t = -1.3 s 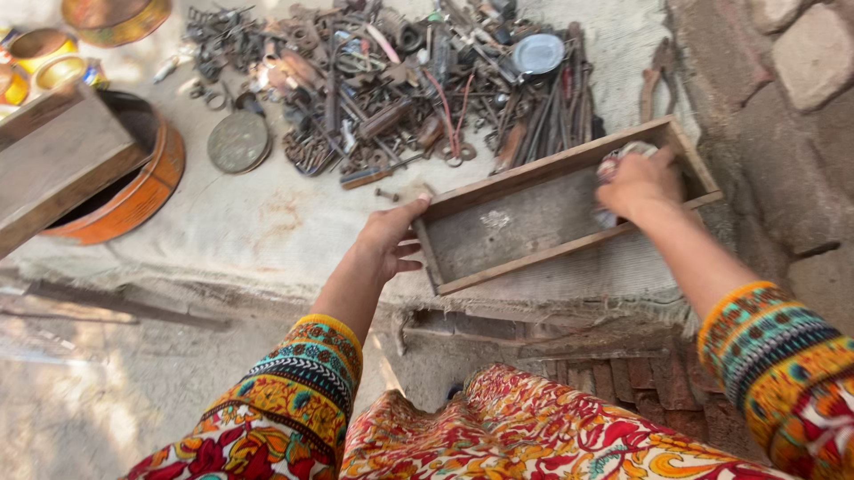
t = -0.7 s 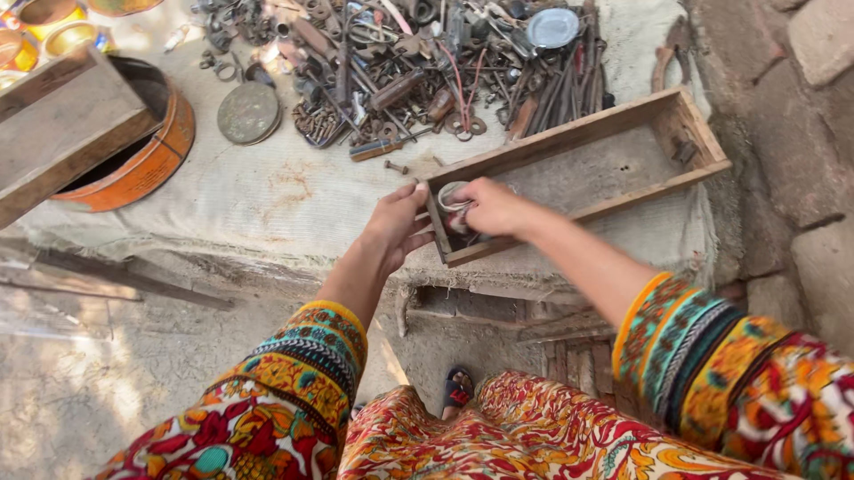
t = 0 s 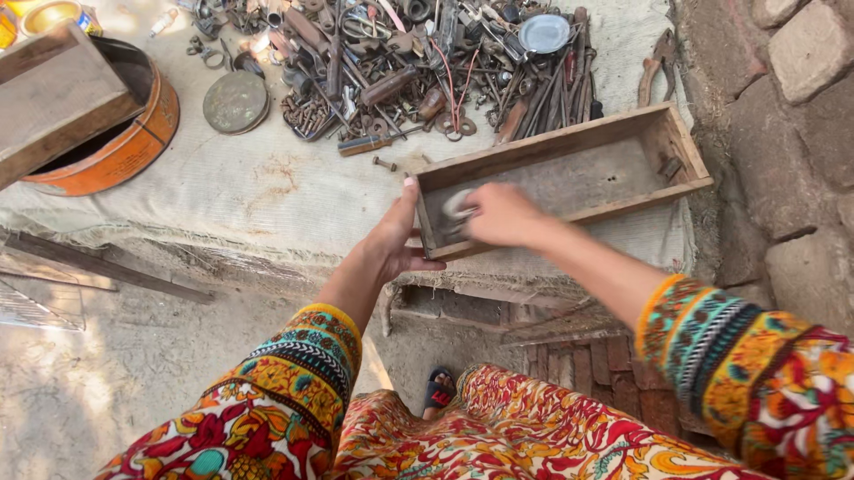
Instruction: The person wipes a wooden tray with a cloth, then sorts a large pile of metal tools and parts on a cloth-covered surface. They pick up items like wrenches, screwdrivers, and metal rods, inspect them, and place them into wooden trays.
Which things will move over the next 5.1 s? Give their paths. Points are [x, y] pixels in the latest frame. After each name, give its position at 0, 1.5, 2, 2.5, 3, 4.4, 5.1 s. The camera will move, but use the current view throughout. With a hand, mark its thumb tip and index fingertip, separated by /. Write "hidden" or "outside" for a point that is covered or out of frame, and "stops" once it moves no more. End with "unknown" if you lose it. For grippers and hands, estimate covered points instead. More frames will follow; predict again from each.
long narrow wooden box: [560, 180] [559, 179] [561, 182] [558, 177] [549, 178] [552, 159] [614, 221]
cream rag with red trim: [456, 211] [452, 200] [436, 224] [428, 199] [445, 198] [573, 188] [634, 300]
left hand: [411, 178]/[425, 194] [396, 180]/[410, 203] [396, 181]/[409, 209] [395, 179]/[415, 203] [387, 181]/[401, 206] [429, 145]/[440, 181] [549, 334]/[534, 203]
right hand: [473, 228]/[459, 211] [468, 200]/[468, 191] [457, 223]/[431, 215] [436, 212]/[441, 196] [456, 207]/[463, 191] [578, 205]/[580, 160] [652, 272]/[619, 252]

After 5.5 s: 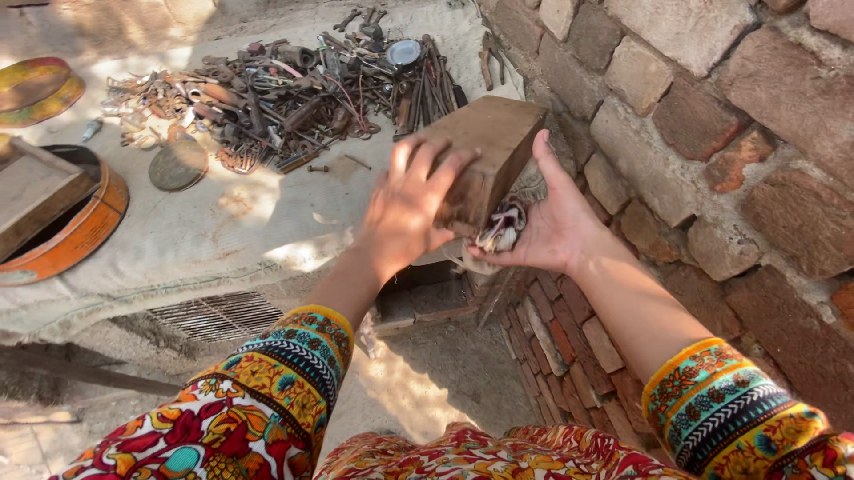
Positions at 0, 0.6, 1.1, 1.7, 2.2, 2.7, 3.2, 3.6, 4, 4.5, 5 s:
long narrow wooden box: [480, 157] [465, 193] [459, 187] [426, 186] [339, 158] [385, 135] [403, 118] [327, 46] [361, 38] [349, 50] [229, 84]
cream rag with red trim: [499, 229] [495, 270] [498, 261] [464, 132] [470, 176] [397, 131] [299, 129] [446, 124] [476, 129] [486, 126] [486, 126]
left hand: [447, 242]/[474, 151] [449, 288]/[463, 226] [438, 279]/[435, 204] [375, 274]/[357, 193] [286, 202]/[272, 205] [309, 148]/[311, 145] [296, 105]/[307, 102] [233, 70]/[256, 75] [268, 89]/[306, 93] [278, 112]/[317, 114] [182, 160]/[223, 163]
right hand: [546, 136]/[486, 195] [485, 209]/[469, 231] [506, 214]/[497, 220] [485, 165]/[480, 135] [480, 155]/[475, 157] [403, 145]/[411, 122] [332, 152]/[310, 146] [468, 123]/[461, 118] [476, 148]/[490, 115] [362, 91]/[367, 123] [236, 158]/[252, 171]

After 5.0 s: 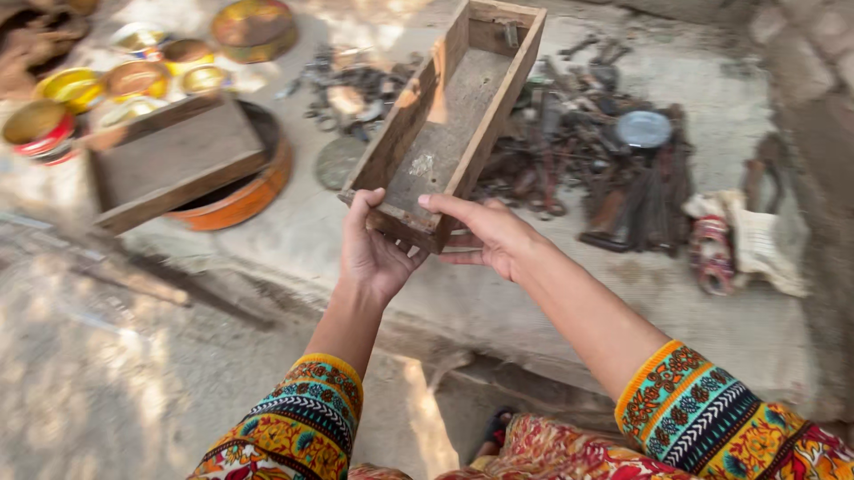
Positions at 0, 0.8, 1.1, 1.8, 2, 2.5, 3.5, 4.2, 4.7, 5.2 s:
long narrow wooden box: [447, 123] [324, 122] [310, 103] [263, 90] [264, 97] [253, 85] [199, 53] stops
shallow square wooden tray: [176, 160] [176, 160] [176, 160] [176, 160] [176, 160] [176, 160] [201, 84] [388, 50] [517, 64] [650, 71]
left hand: [377, 191]/[405, 191] [223, 137]/[248, 163] [205, 109]/[229, 139] [193, 95]/[207, 110] [195, 102]/[206, 120] [189, 90]/[187, 122] [217, 87]/[213, 88] [399, 93]/[366, 77] [480, 88]/[477, 97] [563, 63]/[554, 95]
right hand: [428, 203]/[431, 211] [267, 137]/[287, 156] [245, 106]/[271, 129] [219, 83]/[238, 99] [230, 92]/[241, 106] [301, 92]/[306, 100] [330, 128]/[343, 126] [538, 180]/[552, 189] [590, 180]/[614, 193] [710, 130]/[704, 143]

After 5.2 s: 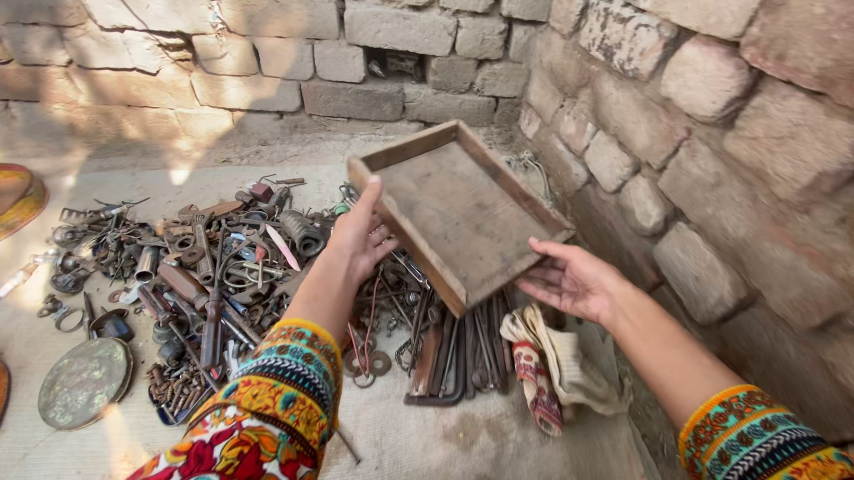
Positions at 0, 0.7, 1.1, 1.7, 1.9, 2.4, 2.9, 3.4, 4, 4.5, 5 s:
cream rag with red trim: [554, 367] [554, 367] [554, 367] [554, 367] [554, 367] [554, 367] [537, 320] [287, 239] [77, 323] outside outside
shallow square wooden tray: [460, 213] [478, 147] [471, 132] [457, 131] stops
rusty pliers: [531, 256] [531, 256] [531, 256] [531, 256] [531, 256] [539, 217] [527, 224] [339, 221] [103, 257] [144, 248] [104, 247]
left hand: [374, 182]/[377, 204] [420, 205]/[417, 191] [428, 213]/[416, 200] [440, 209]/[425, 197] [461, 209]/[444, 189] [486, 277]/[470, 251] [505, 307]/[507, 286] [242, 249]/[242, 235] [41, 334]/[49, 318] [70, 299]/[58, 286] [120, 284]/[118, 266]
right hand: [533, 243]/[531, 250] [497, 181]/[501, 191] [484, 165]/[489, 168] [504, 181]/[511, 192] [526, 227]/[545, 215] [529, 250]/[560, 243] [534, 229]/[528, 238] [374, 253]/[371, 245] [160, 283]/[175, 278] [210, 285]/[228, 265] [200, 285]/[220, 268]

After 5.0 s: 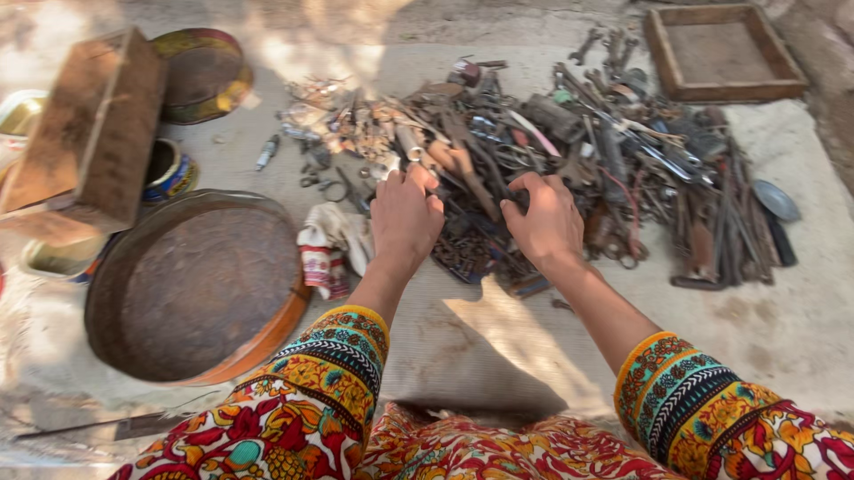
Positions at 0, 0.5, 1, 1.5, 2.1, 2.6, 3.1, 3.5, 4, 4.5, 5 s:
small blue-grey metal lid: [775, 200] [775, 200] [775, 200] [742, 179] [727, 181] [744, 169] [740, 161] [731, 170] [632, 199] [598, 196] [593, 202]
bunch of metal rods and files: [723, 227] [723, 227] [771, 211] [767, 203] [751, 209] [773, 201] [788, 190] [737, 192] [566, 253] [501, 271] [530, 264]
large L-shaped hex wrench: [715, 260] [715, 260] [715, 260] [715, 260] [715, 260] [675, 246] [668, 243] [679, 250] [675, 225] stops
left hand: [431, 201]/[427, 186] [604, 212]/[604, 200] [682, 232]/[619, 194] [669, 219]/[591, 206] [652, 207]/[638, 226] [665, 204]/[652, 219] [674, 205]/[664, 219] [623, 206]/[622, 225] [517, 210]/[501, 205] [436, 191]/[437, 165] [477, 176]/[478, 136]
right hand: [505, 205]/[517, 190] [680, 219]/[723, 198] [697, 224]/[732, 194] [690, 216]/[732, 200] [681, 207]/[737, 207] [692, 181]/[680, 193] [677, 178]/[699, 180] [649, 175]/[636, 176] [559, 179]/[574, 180] [531, 194]/[592, 200] [553, 209]/[604, 209]

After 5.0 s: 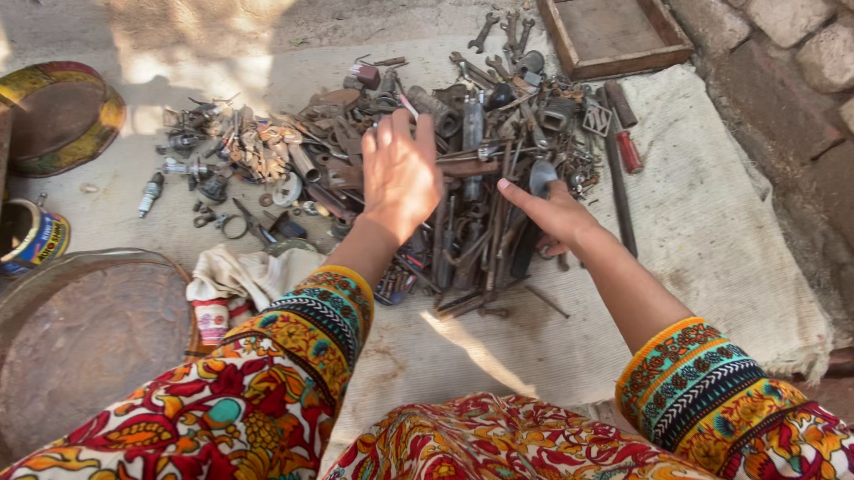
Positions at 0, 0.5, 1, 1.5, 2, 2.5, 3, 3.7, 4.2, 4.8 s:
small blue-grey metal lid: [542, 177] [585, 228] stops
bunch of metal rods and files: [487, 240] [529, 190] stops
large L-shaped hex wrench: [619, 187] [607, 168] [637, 154] [594, 117] [376, 136] [350, 135] [328, 138] stops
rusty cylindrical socket: [621, 103] [621, 103] [621, 103] [621, 103] [621, 103] [621, 103] [621, 103] [621, 103] [586, 92] [573, 115]
left hand: [430, 165]/[425, 125] [548, 226]/[565, 182] [538, 215]/[543, 200] [531, 187]/[516, 174] [374, 210]/[361, 197] [356, 221]/[354, 203] [478, 159]/[474, 120] [568, 150]/[554, 101] [559, 147]/[518, 90] [553, 122]/[520, 101]
right hand: [507, 190]/[554, 186] [592, 225]/[630, 211] [618, 183]/[615, 204] [575, 180]/[577, 212] [400, 180]/[423, 193] [384, 196]/[409, 197] [529, 154]/[529, 155] [559, 136]/[587, 111] [557, 124]/[567, 134] [545, 113]/[535, 127]

